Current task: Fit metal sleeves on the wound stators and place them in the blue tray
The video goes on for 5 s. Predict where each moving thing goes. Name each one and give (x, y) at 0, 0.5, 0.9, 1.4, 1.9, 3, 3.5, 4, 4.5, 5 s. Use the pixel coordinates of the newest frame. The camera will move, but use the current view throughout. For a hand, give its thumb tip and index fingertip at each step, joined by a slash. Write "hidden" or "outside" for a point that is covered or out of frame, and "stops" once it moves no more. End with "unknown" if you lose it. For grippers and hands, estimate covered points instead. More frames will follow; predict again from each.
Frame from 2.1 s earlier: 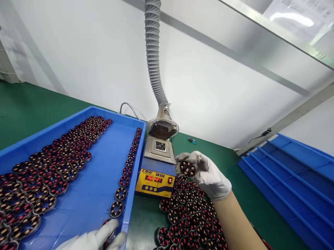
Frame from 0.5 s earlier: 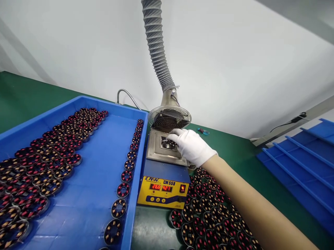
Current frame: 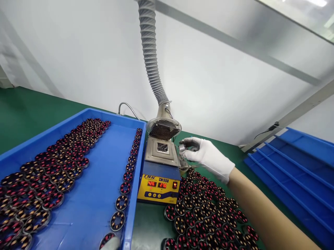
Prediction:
wound stator with metal sleeve: (191, 147) (146, 181) (97, 162) hidden hidden hidden hidden hidden hidden hidden
red wound stator with metal sleeve: hidden hidden hidden hidden (168, 217) hidden hidden hidden outside hidden
right hand: (180, 152)/(178, 145) (139, 188)/(146, 167) (92, 169)/(94, 166) (100, 163)/(97, 154) (165, 222)/(167, 212) unknown

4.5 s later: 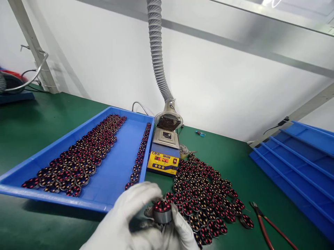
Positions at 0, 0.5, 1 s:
left hand: (152, 214)/(156, 192) (148, 197)/(153, 199) (142, 200)/(148, 190)
right hand: (172, 205)/(160, 197) (165, 214)/(153, 200) (170, 207)/(154, 199)

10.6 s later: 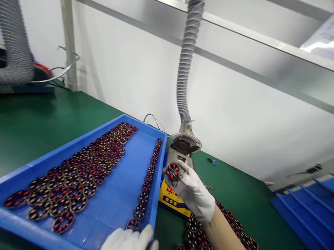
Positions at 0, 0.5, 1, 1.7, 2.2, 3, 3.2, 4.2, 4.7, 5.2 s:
red wound stator with metal sleeve: (173, 172) (131, 148) hidden hidden hidden hidden hidden hidden hidden hidden
copper wound stator with metal sleeve: hidden hidden hidden (174, 228) outside outside outside outside outside outside
right hand: (179, 172)/(173, 164) (127, 150)/(127, 150) (163, 182)/(161, 173) (168, 234)/(168, 225) outside outside outside outside outside outside

